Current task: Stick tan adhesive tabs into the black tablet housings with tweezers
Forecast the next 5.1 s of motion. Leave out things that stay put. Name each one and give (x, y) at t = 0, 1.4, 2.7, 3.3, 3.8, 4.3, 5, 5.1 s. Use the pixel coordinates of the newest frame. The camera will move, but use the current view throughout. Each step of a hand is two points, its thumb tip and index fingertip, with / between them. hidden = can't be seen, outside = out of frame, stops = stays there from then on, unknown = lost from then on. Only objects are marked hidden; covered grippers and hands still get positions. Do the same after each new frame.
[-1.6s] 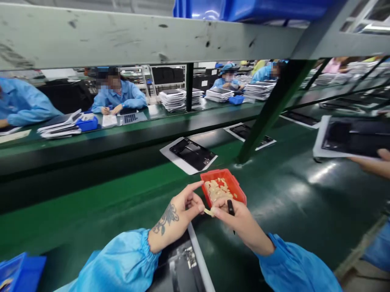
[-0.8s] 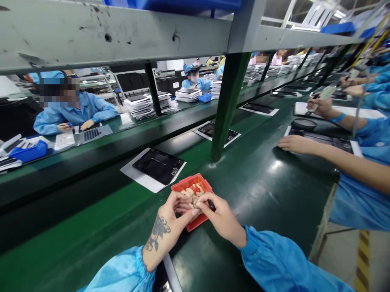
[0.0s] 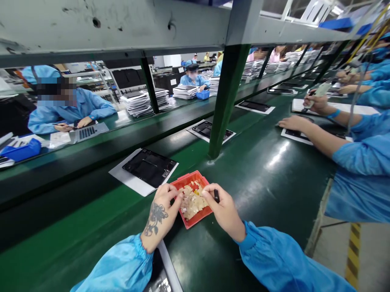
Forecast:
black tweezers: (216, 195) (207, 206) (179, 240) outside outside outside (83, 271) (87, 270)
small tan adhesive tab: (182, 192) (190, 202) outside outside outside outside outside outside
left hand: (181, 193)/(183, 198) (189, 203)/(192, 204) outside outside outside outside outside outside
right hand: (204, 191)/(204, 195) (193, 204)/(194, 208) (179, 219)/(162, 226) outside outside outside (68, 278)/(91, 264) (72, 276)/(93, 263)

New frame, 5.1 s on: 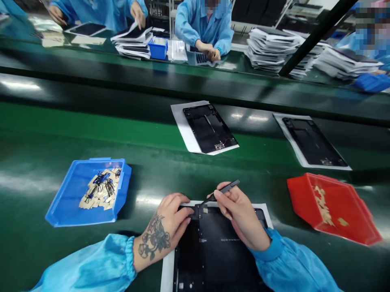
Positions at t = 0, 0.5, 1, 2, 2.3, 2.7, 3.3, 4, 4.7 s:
black tweezers: (221, 191) (221, 193) (218, 200) (216, 200) (216, 201) (223, 214) (224, 206) (223, 205) (225, 210)
left hand: (185, 216)/(193, 213) (183, 216)/(194, 213) (186, 230)/(196, 220) (188, 228)/(195, 217) (188, 225)/(192, 210) (188, 224)/(190, 209) (188, 225)/(192, 210) (192, 229)/(192, 209) (192, 229)/(193, 210)
right hand: (216, 189)/(219, 189) (215, 191)/(219, 192) (209, 201)/(212, 200) (207, 202)/(209, 201) (206, 202)/(208, 200) (209, 209)/(210, 209) (212, 205)/(213, 204) (212, 203)/(212, 205) (212, 209)/(212, 208)

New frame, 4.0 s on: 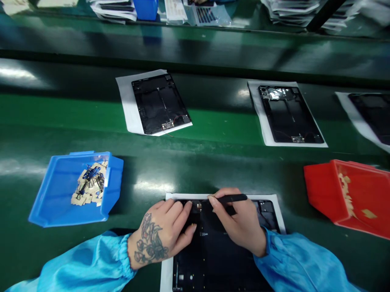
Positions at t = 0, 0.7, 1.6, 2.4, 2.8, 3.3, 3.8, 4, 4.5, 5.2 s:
black tweezers: (227, 200) (229, 206) (233, 209) (231, 204) (209, 204) (206, 203) (208, 200) (214, 199) (212, 222) (236, 225)
small tan adhesive tab: (197, 205) (198, 206) (199, 208) (198, 206) (198, 206) (192, 203) (192, 204) (191, 205) (194, 221) (187, 216)
left hand: (192, 224)/(192, 203) (192, 223)/(193, 204) (192, 223)/(194, 204) (192, 226)/(192, 206) (193, 226)/(193, 207) (193, 229)/(193, 207) (192, 229)/(193, 208) (186, 223)/(188, 214) (186, 223)/(190, 229) (181, 223)/(187, 227)
right hand: (214, 198)/(214, 199) (214, 204)/(214, 204) (216, 207)/(217, 206) (222, 202)/(218, 207) (203, 203)/(206, 208) (202, 202)/(205, 212) (201, 200)/(207, 211) (204, 202)/(210, 211) (198, 219)/(205, 231) (222, 227)/(217, 215)

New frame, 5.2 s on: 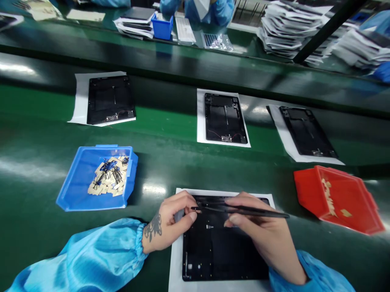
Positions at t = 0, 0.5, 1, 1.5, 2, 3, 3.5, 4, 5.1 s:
black tweezers: (244, 210) (236, 209) (234, 210) (217, 262) (224, 189) (225, 192) (225, 192) (225, 193) (235, 194)
small tan adhesive tab: (197, 208) (197, 210) (197, 210) (209, 251) (205, 206) (203, 202) stops
left hand: (194, 212)/(199, 216) (195, 213)/(198, 218) (195, 212)/(198, 217) (181, 200)/(197, 198) (199, 222)/(207, 217) (193, 221)/(202, 213) (196, 220)/(203, 209) (198, 221)/(199, 200) (201, 222)/(199, 200)
right hand: (231, 213)/(228, 202) (220, 213)/(220, 206) (219, 212)/(219, 207) (230, 261)/(232, 264) (216, 187)/(220, 187) (215, 192)/(217, 193) (215, 192)/(218, 193) (215, 192)/(217, 193) (221, 194)/(225, 193)

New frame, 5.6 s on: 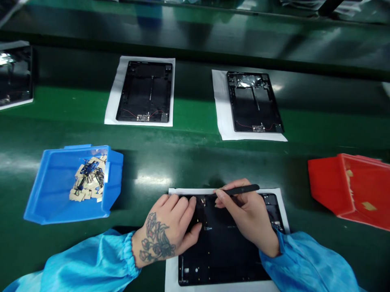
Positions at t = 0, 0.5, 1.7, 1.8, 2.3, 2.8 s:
black tweezers: (235, 191) (235, 196) (239, 196) (238, 196) (255, 196) (244, 192)
white protective sheet: (229, 240) (229, 240) (229, 240) (229, 240) (229, 240) (226, 233)
left hand: (198, 222)/(196, 198) (198, 222)/(199, 198) (192, 218)/(202, 203) (193, 217)/(203, 202) (192, 216)/(201, 200) (190, 213)/(196, 198)
right hand: (219, 192)/(225, 191) (218, 195)/(221, 193) (223, 194)/(226, 195) (223, 194)/(226, 195) (242, 191)/(236, 198) (237, 193)/(233, 184)

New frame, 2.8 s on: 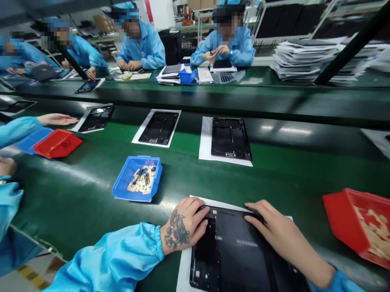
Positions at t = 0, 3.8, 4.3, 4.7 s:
black tweezers: (256, 216) outside (311, 220) (268, 218)
black tablet housing: (241, 253) (256, 140) stops
white protective sheet: (238, 251) (254, 143) stops
black tablet housing: (158, 128) (329, 258) (242, 249) (244, 252)
white protective sheet: (157, 128) (308, 250) (237, 247) (240, 254)
left hand: (205, 221)/(211, 209) (189, 186)/(213, 194) (183, 240)/(187, 235) (150, 174)/(151, 176)
right hand: (248, 215)/(246, 208) (384, 223)/(345, 206) (260, 210)/(249, 212) (268, 218)/(258, 211)

